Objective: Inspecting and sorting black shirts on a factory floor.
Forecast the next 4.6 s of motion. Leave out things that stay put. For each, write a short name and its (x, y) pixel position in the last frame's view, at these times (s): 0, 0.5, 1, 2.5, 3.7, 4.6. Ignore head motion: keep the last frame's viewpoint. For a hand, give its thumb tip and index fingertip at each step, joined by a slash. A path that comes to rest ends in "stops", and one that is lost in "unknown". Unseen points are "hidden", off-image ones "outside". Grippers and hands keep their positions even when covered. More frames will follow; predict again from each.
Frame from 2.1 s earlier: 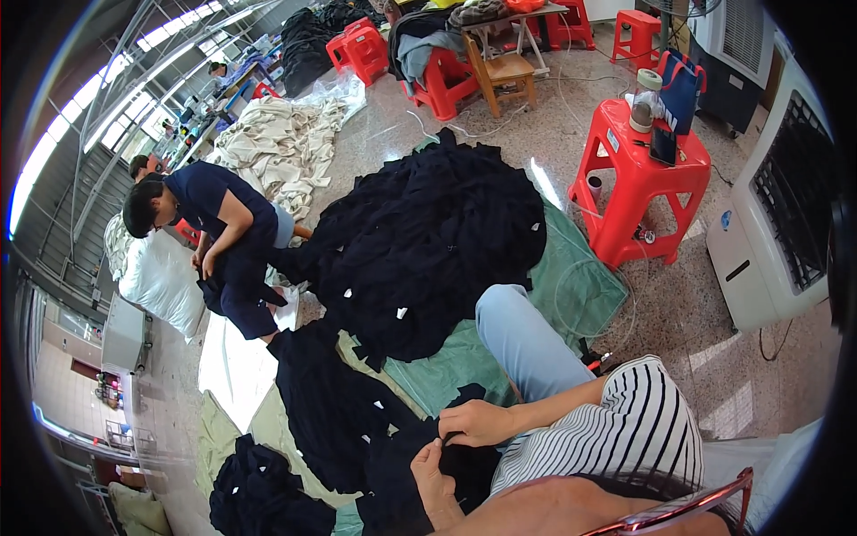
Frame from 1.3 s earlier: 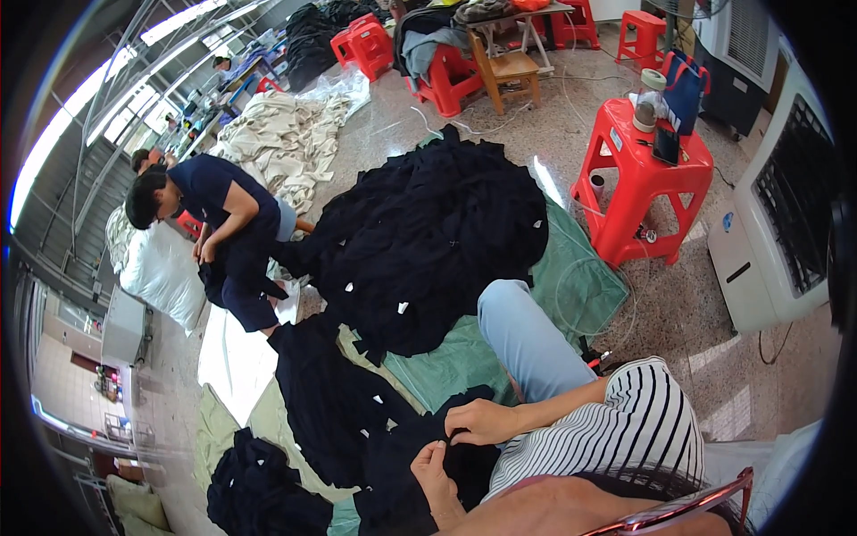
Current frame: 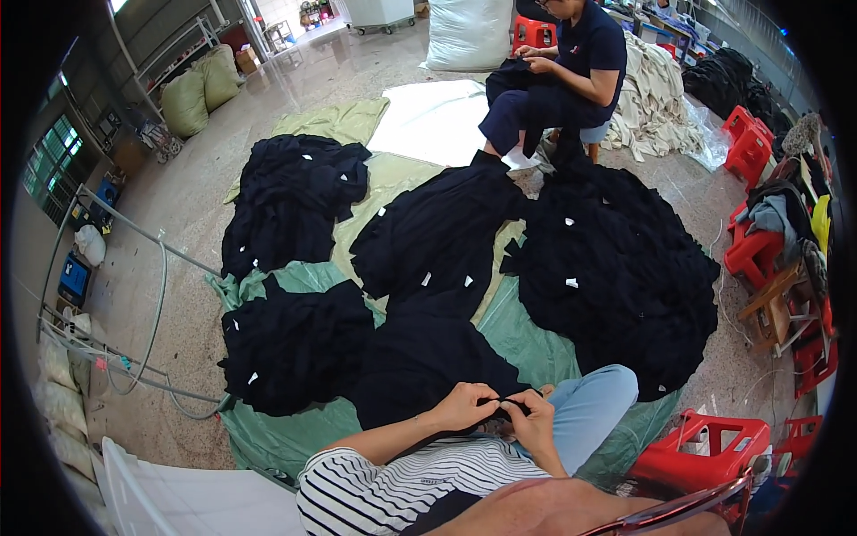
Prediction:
black shirt: (442, 373) (439, 376) (446, 371) (457, 360) (450, 359) (481, 364)
left hand: (496, 404)/(497, 399) (497, 402)/(498, 405) (495, 398)/(493, 409) (517, 383)/(517, 387) (492, 318)/(493, 322) (485, 305)/(486, 309)
right hand: (508, 404)/(509, 402) (507, 395)/(507, 403) (471, 418)/(478, 413) (541, 379)/(525, 385) (514, 373)/(517, 361) (517, 388)/(523, 385)

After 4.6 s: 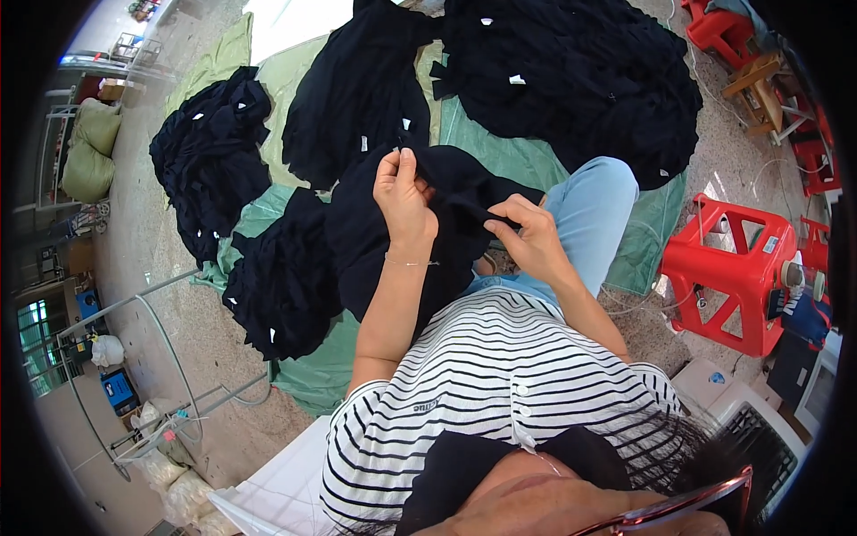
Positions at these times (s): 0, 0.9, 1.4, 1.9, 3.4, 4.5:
black shirt: (435, 214) (409, 224) stops
left hand: (407, 148)/(411, 152) (478, 216)/(479, 222) (475, 222)/(478, 226) (480, 244)/(477, 240) (452, 204)/(456, 207) (471, 237)/(470, 245)
right hand: (490, 225)/(494, 218) (495, 231)/(495, 220) (491, 234)/(492, 223) (493, 240)/(492, 232) (485, 249)/(482, 242) (486, 255)/(489, 243)

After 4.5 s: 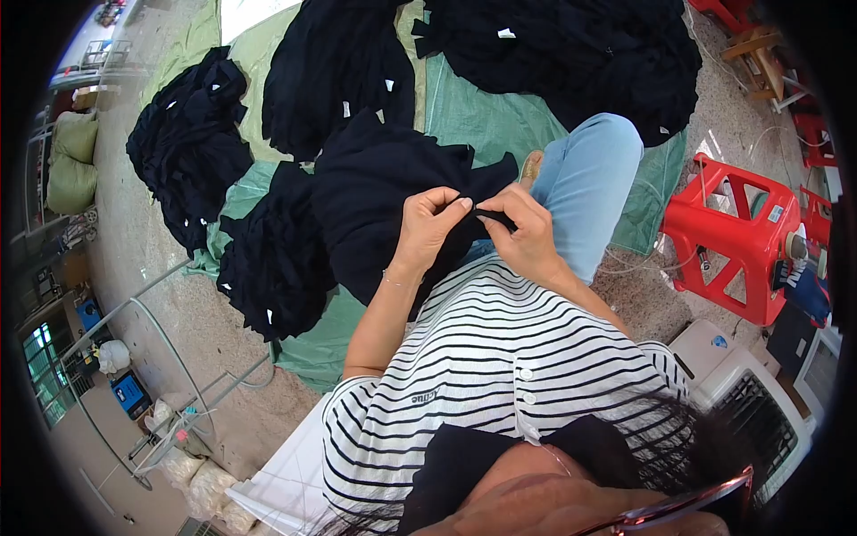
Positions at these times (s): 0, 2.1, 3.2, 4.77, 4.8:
left hand: (468, 200)/(467, 208) (58, 171)/(45, 170) (429, 248)/(388, 223) (345, 213)/(338, 208) (354, 209)/(348, 206)
right hand: (486, 219)/(488, 206) (539, 161)/(530, 115) (451, 179)/(459, 175) (495, 146)/(495, 128) (485, 155)/(486, 135)

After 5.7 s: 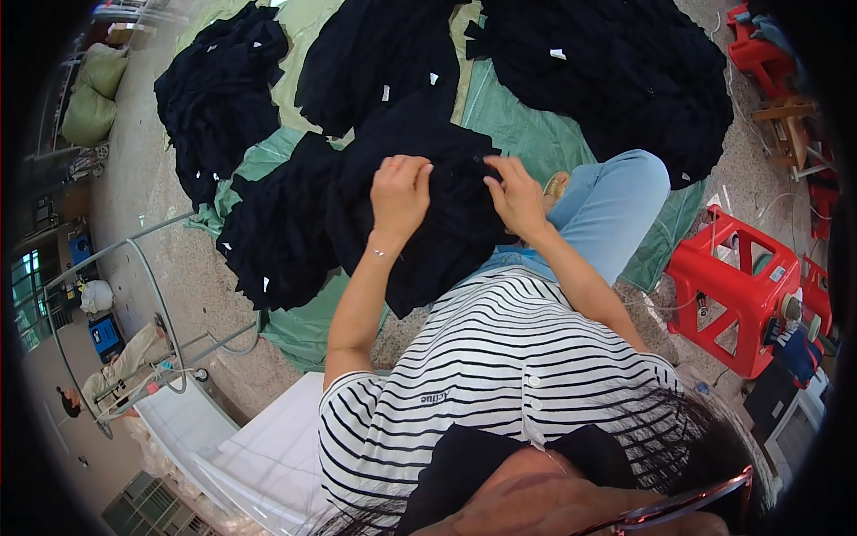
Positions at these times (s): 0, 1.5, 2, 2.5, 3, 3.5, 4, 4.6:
left hand: (429, 165)/(426, 164) (495, 198)/(497, 203) (496, 214)/(498, 216) (491, 219)/(494, 220) (496, 214)/(480, 224) (486, 192)/(488, 198) (490, 211)/(490, 218) (489, 225)/(484, 221)
right hand: (489, 179)/(489, 164) (510, 213)/(515, 202) (511, 218)/(512, 207) (503, 212)/(500, 215) (473, 252)/(479, 245) (502, 234)/(507, 223) (505, 223)/(507, 209) (505, 223)/(506, 214)

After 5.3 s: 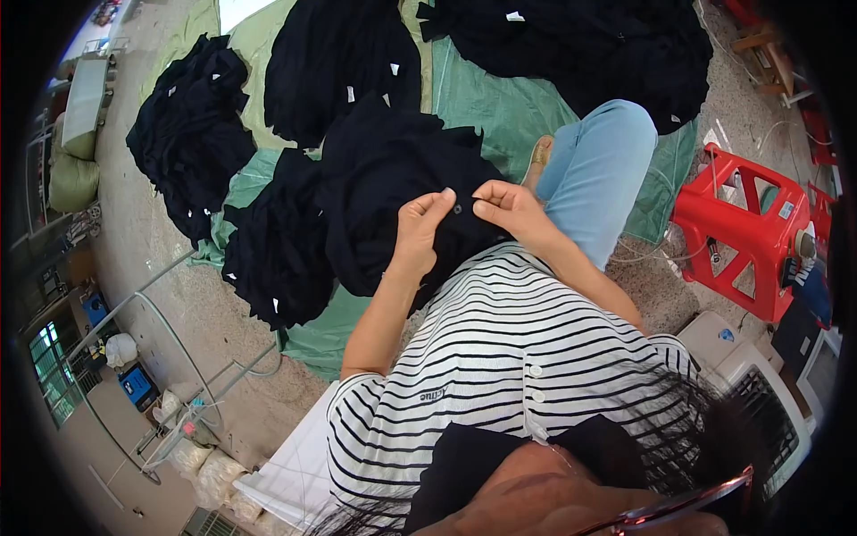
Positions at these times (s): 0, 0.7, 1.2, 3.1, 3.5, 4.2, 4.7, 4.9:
black shirt: (395, 194) (400, 195) (397, 194) (503, 244) (161, 175) hidden hidden hidden
black shirt: hidden hidden hidden (413, 191) (413, 191) (413, 191) (403, 188) (400, 179)
left hand: (449, 193)/(458, 204) (442, 162)/(442, 178) (475, 187)/(469, 198) (492, 280)/(495, 214) (71, 147)/(52, 163) (366, 181)/(333, 170) (434, 236)/(431, 233) (431, 223)/(418, 212)
right hand: (474, 209)/(473, 209) (482, 216)/(481, 206) (489, 206)/(491, 198) (575, 190)/(583, 160) (581, 132)/(577, 110) (479, 154)/(467, 133) (418, 126)/(424, 124) (403, 143)/(408, 141)

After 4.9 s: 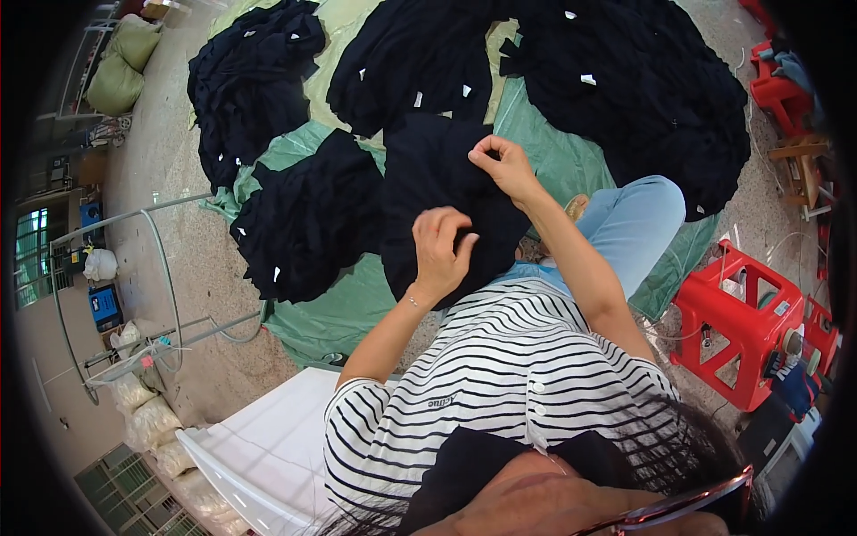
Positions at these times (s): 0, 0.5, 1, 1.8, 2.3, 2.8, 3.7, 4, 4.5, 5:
black shirt: (453, 188) (486, 190) (418, 318) (456, 199) (458, 197) (469, 179) (457, 187) (452, 190) stops
left hand: (472, 236)/(465, 221) (386, 182)/(379, 170) (149, 337)/(141, 312) (429, 160)/(429, 158) (442, 156)/(442, 150) (501, 198)/(502, 202) (498, 206)/(498, 211) (501, 216)/(501, 226) (502, 221)/(503, 222) (488, 206)/(495, 223)
right hand: (469, 156)/(473, 156) (602, 207)/(621, 211) (732, 207)/(744, 169) (493, 159)/(484, 152) (500, 146)/(495, 136) (553, 142)/(550, 129) (514, 224)/(519, 213) (514, 231)/(515, 218) (515, 220)/(516, 216) (504, 235)/(510, 224)

